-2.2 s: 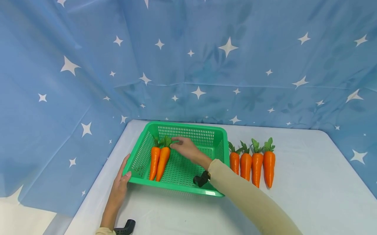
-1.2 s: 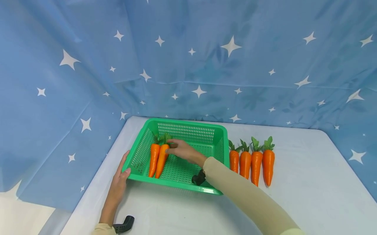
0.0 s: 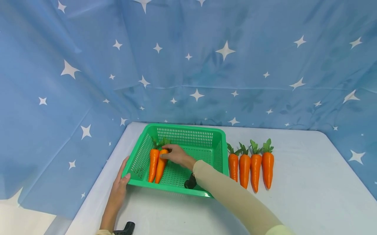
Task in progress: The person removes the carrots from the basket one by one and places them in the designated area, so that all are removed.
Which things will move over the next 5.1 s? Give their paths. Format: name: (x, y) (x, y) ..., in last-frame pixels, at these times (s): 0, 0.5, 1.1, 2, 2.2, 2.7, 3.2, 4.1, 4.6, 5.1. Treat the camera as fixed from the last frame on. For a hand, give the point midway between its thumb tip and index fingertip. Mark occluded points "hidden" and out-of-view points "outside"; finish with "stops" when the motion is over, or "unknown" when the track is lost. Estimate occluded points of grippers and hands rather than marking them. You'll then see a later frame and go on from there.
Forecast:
light orange toy carrot: (161, 164) (161, 165) (162, 164) (165, 159) (167, 157) (170, 153) (176, 149) (192, 145) (204, 144) (218, 147)
right hand: (163, 153) (163, 154) (164, 153) (168, 146) (170, 145) (172, 140) (177, 135) (194, 130) (206, 129) (221, 130)

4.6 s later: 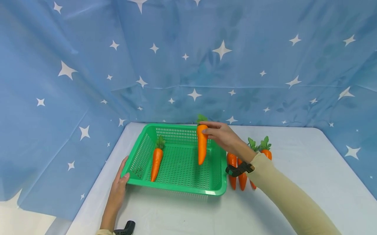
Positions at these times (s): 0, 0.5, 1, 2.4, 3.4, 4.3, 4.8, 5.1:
light orange toy carrot: (202, 143) (217, 144) (238, 148) (281, 160) (282, 166) (279, 166) (275, 164) (275, 164)
right hand: (204, 128) (219, 129) (238, 132) (279, 146) (281, 155) (282, 150) (288, 142) (285, 136)

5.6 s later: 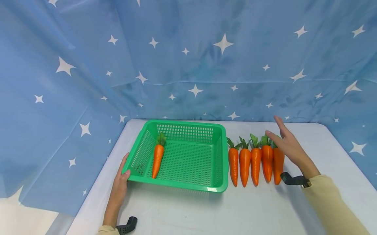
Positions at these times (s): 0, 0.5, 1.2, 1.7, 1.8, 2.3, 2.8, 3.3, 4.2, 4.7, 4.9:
right hand: (274, 124) (260, 120) (230, 114) (213, 111) (209, 111) (194, 113) (180, 117) (169, 123) (162, 138) (160, 146) (159, 148)

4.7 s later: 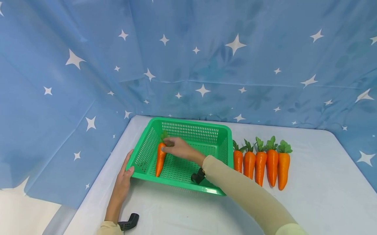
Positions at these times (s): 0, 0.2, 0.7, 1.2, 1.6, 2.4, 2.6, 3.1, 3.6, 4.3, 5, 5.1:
deep orange toy carrot: (161, 159) (161, 158) (158, 159) (157, 158) (158, 158) (160, 159) (160, 159) (160, 159) (161, 158) (165, 152) (178, 145) (180, 143)
right hand: (165, 145) (164, 146) (160, 149) (159, 150) (159, 151) (159, 151) (160, 151) (161, 150) (162, 149) (166, 143) (180, 135) (182, 134)

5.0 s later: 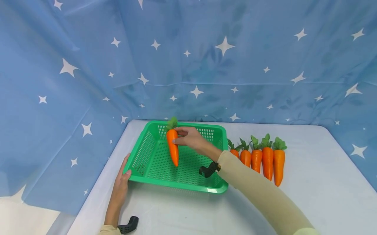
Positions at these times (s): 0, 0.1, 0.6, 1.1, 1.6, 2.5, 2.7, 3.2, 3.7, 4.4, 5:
deep orange toy carrot: (174, 146) (175, 145) (186, 142) (195, 140) (210, 140) (238, 141) (245, 144) (261, 149) (280, 157) (300, 165) (296, 168)
right hand: (175, 136) (178, 135) (189, 131) (199, 130) (215, 129) (243, 130) (251, 132) (267, 138) (287, 146) (307, 154) (304, 157)

